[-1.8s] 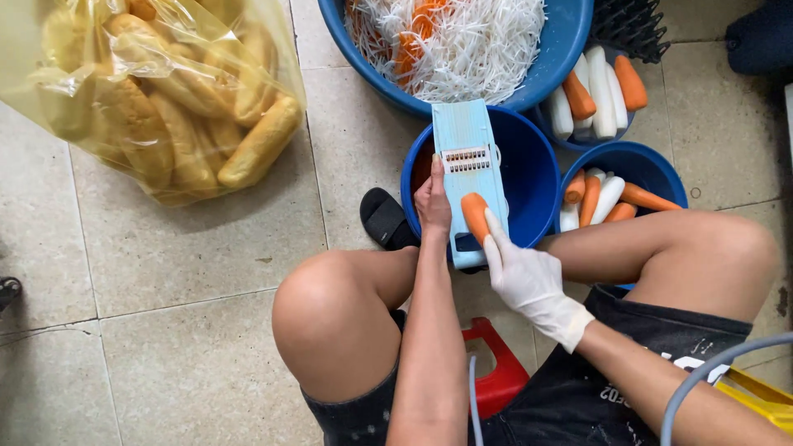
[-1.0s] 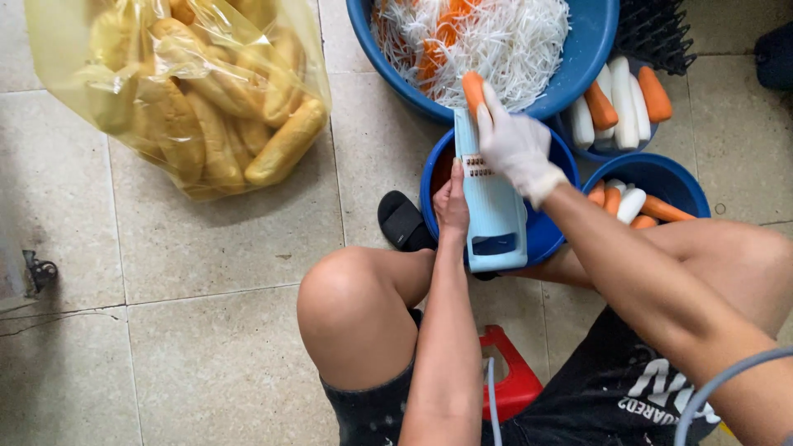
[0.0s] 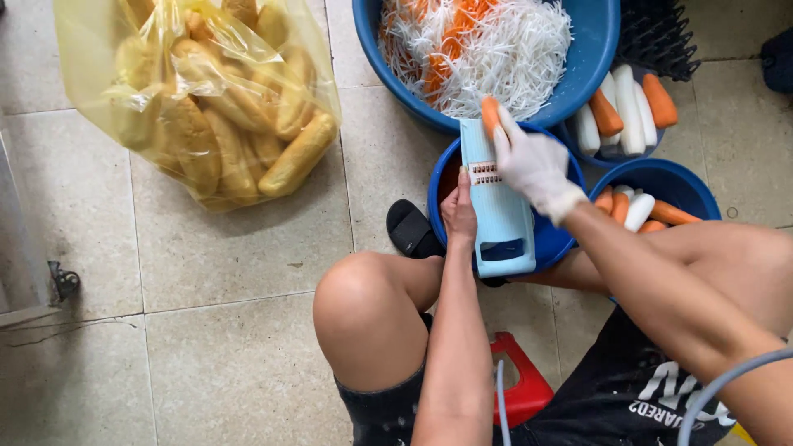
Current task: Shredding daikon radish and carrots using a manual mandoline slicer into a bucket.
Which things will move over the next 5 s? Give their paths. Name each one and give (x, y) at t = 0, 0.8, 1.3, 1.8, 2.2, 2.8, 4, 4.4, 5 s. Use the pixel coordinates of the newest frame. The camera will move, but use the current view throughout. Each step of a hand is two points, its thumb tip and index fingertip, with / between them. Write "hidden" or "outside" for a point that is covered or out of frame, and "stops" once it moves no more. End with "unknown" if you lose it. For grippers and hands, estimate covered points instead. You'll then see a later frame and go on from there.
peeled orange carrot: (492, 119) (489, 165) (489, 166) (546, 187) (547, 180) (511, 211) (502, 217) (501, 217) (493, 183)
right hand: (498, 132)/(501, 108) (492, 181)/(495, 152) (492, 185)/(492, 157) (546, 178)/(534, 184) (526, 186)/(534, 190) (511, 223)/(520, 193) (503, 220)/(506, 198) (504, 217)/(506, 196) (495, 199)/(498, 182)

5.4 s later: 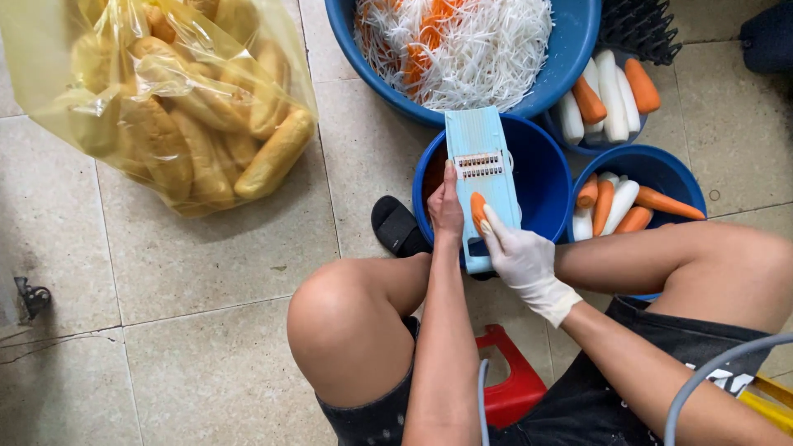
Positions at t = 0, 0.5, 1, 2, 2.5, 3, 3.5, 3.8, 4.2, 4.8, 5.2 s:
peeled orange carrot: (480, 212) (477, 198) (476, 186) (473, 166) (479, 171) (490, 196) (471, 137) (485, 200) (484, 151) (482, 187) (485, 139)
right hand: (479, 214)/(480, 195) (480, 212)/(482, 195) (479, 201)/(479, 185) (472, 171)/(474, 171) (476, 169)/(482, 175) (486, 207)/(496, 198) (470, 136)/(475, 139) (485, 199)/(491, 197) (484, 157)/(494, 161) (484, 180)/(489, 183) (484, 137)/(491, 143)

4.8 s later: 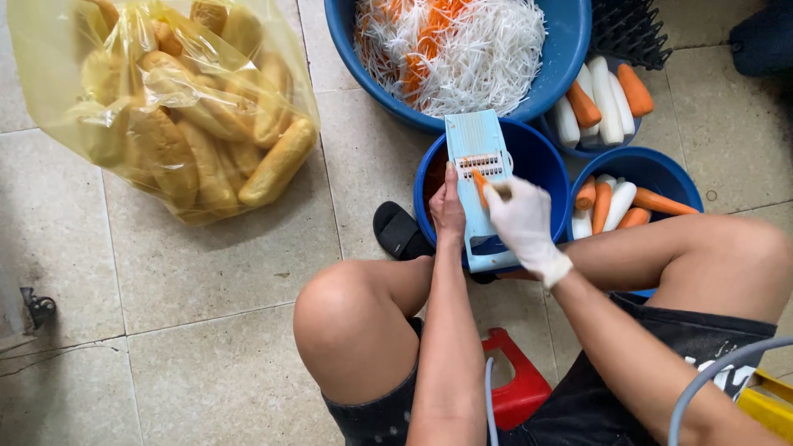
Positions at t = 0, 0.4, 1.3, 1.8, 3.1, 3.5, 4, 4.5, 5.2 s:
light blue mandoline slicer: (482, 187) (486, 189) (485, 189) (480, 185) (486, 187) (483, 185) (487, 186) (483, 196) (544, 205)
peeled orange carrot: (481, 187) (482, 141) (466, 111) (480, 194) (482, 139) (490, 181) (500, 100) outside hidden
left hand: (450, 165)/(469, 172) (452, 164)/(470, 173) (451, 164)/(470, 172) (449, 166)/(470, 170) (451, 166)/(470, 171) (452, 166)/(472, 170) (451, 164)/(472, 168) (455, 169)/(474, 166) (534, 171)/(553, 167)
right hand: (483, 180)/(488, 183) (482, 139)/(488, 144) (464, 110)/(467, 110) (485, 199)/(487, 195) (483, 142)/(481, 142) (492, 187)/(492, 178) (494, 102)/(493, 94) outside (621, 263)/(628, 260)

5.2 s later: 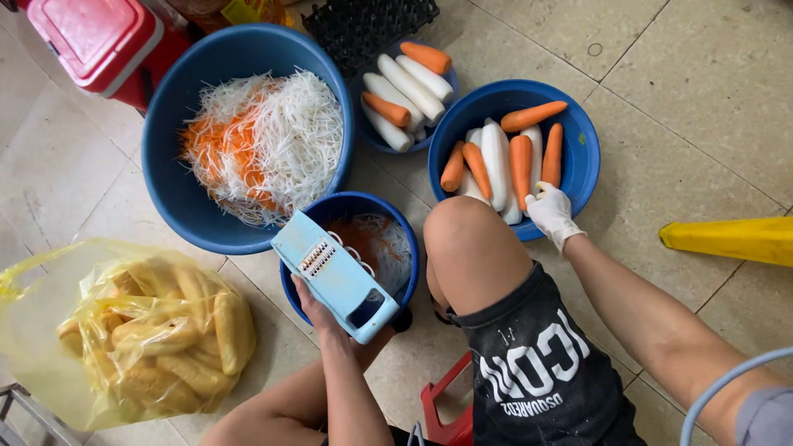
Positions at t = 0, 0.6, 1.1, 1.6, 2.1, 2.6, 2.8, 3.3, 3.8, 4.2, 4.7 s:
light blue mandoline slicer: (335, 275) (338, 265) (327, 288) (331, 276) (328, 278) (324, 280) (323, 282) (322, 283) (320, 287) (330, 277) (325, 283)
long peeled white daikon radish: (533, 161) (533, 160) (576, 167) (317, 340) (275, 273) (337, 311) (325, 325) (290, 317) (301, 331) (249, 290) (248, 302)
left hand: (292, 272)/(325, 239) (296, 262)/(330, 230) (281, 288)/(312, 251) (288, 284)/(315, 268) (290, 283)/(317, 271) (284, 287)/(312, 271) (285, 289)/(312, 271) (285, 289)/(312, 273) (283, 293)/(310, 276) (294, 284)/(321, 274) (287, 290)/(313, 276)
right hand: (525, 199)/(537, 187) (525, 161)/(520, 179) (610, 184)/(584, 175) (338, 356)/(333, 309) (288, 286)/(283, 246) (347, 307)/(351, 301) (340, 346)/(345, 305) (312, 337)/(306, 298) (320, 346)/(313, 307) (258, 302)/(261, 265) (256, 309)/(255, 276)

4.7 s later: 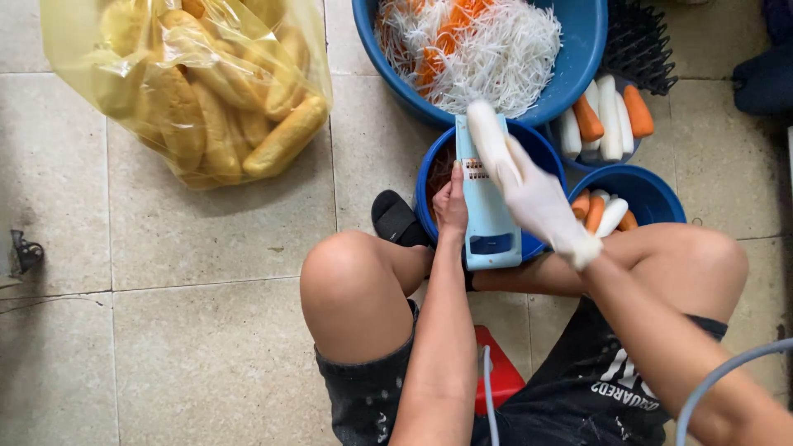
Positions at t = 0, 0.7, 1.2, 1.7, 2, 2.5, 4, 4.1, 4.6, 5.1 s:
long peeled white daikon radish: (493, 147) (502, 233) (500, 233) (500, 235) (492, 134) (488, 128) (488, 122) (500, 186) (495, 161) (492, 151)
right hand: (504, 162)/(511, 134) (511, 245)/(517, 211) (512, 257)/(518, 224) (512, 249)/(518, 217) (499, 146)/(506, 120) (496, 145)/(503, 118) (495, 136)/(499, 113) (512, 205)/(519, 176) (501, 179)/(504, 152) (498, 165)/(502, 140)

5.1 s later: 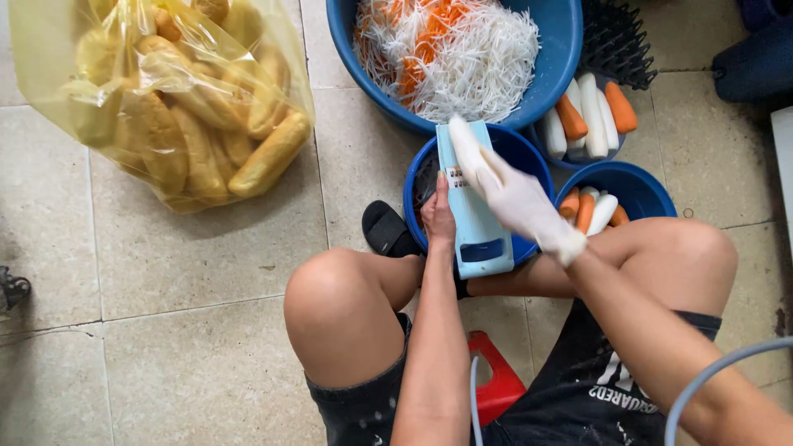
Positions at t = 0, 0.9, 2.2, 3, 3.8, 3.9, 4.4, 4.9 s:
long peeled white daikon radish: (472, 157) (465, 129) (485, 203) (493, 230) (474, 144) (482, 220) (481, 211) (478, 194)
right hand: (479, 170)/(482, 145) (465, 138)/(471, 117) (486, 215)/(489, 188) (489, 253)/(507, 213) (471, 151)/(480, 127) (488, 242)/(479, 211) (480, 223)/(481, 190) (481, 207)/(486, 178)

